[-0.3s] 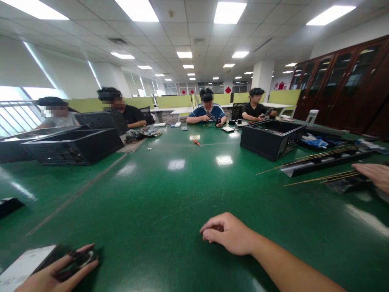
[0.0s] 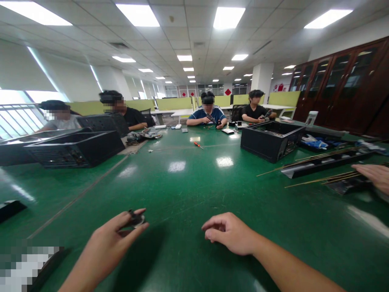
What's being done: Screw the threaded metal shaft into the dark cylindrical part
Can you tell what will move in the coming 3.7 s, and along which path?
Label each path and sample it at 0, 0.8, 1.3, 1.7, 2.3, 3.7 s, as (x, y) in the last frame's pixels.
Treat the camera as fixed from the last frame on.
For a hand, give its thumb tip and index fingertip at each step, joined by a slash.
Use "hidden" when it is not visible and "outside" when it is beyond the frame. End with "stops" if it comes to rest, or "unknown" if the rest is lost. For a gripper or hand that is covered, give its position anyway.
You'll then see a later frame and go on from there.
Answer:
dark cylindrical part with silver collar: (136, 219) (192, 232) (196, 238) (195, 237) (194, 237) (189, 231)
left hand: (156, 223)/(156, 215) (196, 237)/(202, 223) (200, 243)/(205, 232) (198, 242)/(203, 232) (197, 241)/(202, 230) (193, 235)/(197, 224)
right hand: (206, 237)/(200, 232) (212, 244)/(203, 221) (208, 242)/(205, 239) (208, 241)/(205, 238) unknown

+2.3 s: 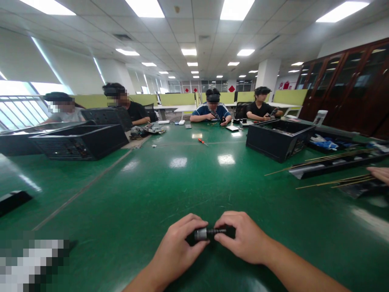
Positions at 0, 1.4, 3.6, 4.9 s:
dark cylindrical part with silver collar: (202, 234) (197, 228) hidden hidden
threaded metal shaft: hidden (222, 224) (214, 228) hidden
left hand: (205, 238)/(210, 227) (201, 232)/(206, 221) (156, 240)/(159, 218) unknown

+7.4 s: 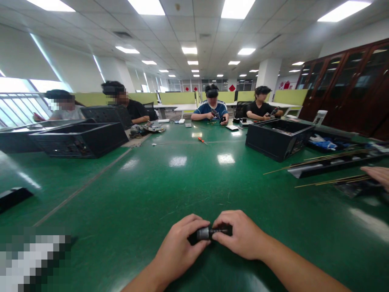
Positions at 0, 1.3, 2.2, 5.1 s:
dark cylindrical part with silver collar: (204, 234) (198, 230) (197, 228) hidden
threaded metal shaft: (221, 231) (219, 227) (222, 223) hidden
left hand: (206, 240)/(213, 229) (200, 235)/(207, 223) (199, 232)/(205, 220) unknown
right hand: (215, 237)/(213, 234) (216, 232)/(215, 230) (218, 228)/(217, 228) (209, 242)/(202, 237)

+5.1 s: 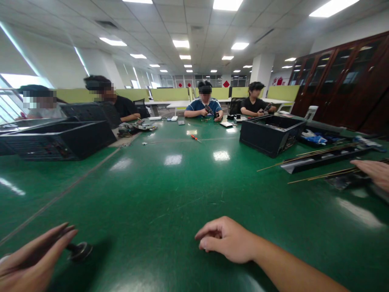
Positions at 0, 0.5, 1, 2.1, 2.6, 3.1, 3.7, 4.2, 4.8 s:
dark cylindrical part with silver collar: hidden hidden (114, 232) (191, 242) (189, 241) (189, 240) (187, 240) stops
right hand: (201, 248)/(194, 242) (199, 251)/(193, 245) (200, 247)/(194, 228) (205, 245)/(201, 241) (206, 242)/(202, 239) (207, 241)/(203, 238) stops

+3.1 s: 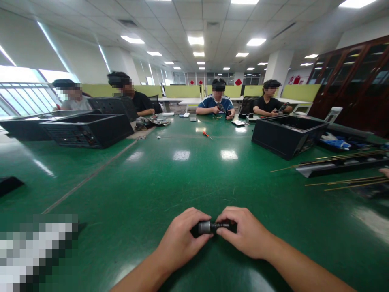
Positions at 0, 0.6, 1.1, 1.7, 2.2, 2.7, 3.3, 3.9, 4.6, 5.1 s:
dark cylindrical part with silver collar: (205, 227) (203, 227) (203, 227) (202, 226) (202, 226) (200, 224) (196, 223) (173, 193) (117, 215) (112, 221)
left hand: (208, 234)/(212, 223) (207, 233)/(210, 223) (206, 233)/(210, 222) (205, 232)/(209, 221) (205, 231)/(209, 220) (204, 230)/(208, 218) (200, 227)/(203, 216) (177, 196)/(177, 184) (122, 193)/(113, 184) unknown
right hand: (220, 231)/(216, 229) (221, 230)/(217, 228) (220, 231)/(217, 228) (220, 232)/(219, 229) (219, 230)/(220, 230) (220, 226)/(222, 230) (219, 220)/(228, 235) (219, 226)/(222, 235) stops

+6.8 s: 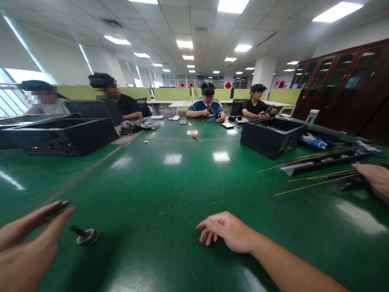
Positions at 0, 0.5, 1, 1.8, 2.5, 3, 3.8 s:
dark cylindrical part with silver collar: (87, 237) (87, 237) (141, 236) (192, 234) (188, 236) (190, 230) (187, 231)
right hand: (205, 220)/(197, 232) (202, 226)/(196, 237) (202, 229)/(197, 241) (206, 252)/(199, 232) (201, 249)/(197, 238) (201, 238)/(198, 231) (203, 235)/(201, 232)

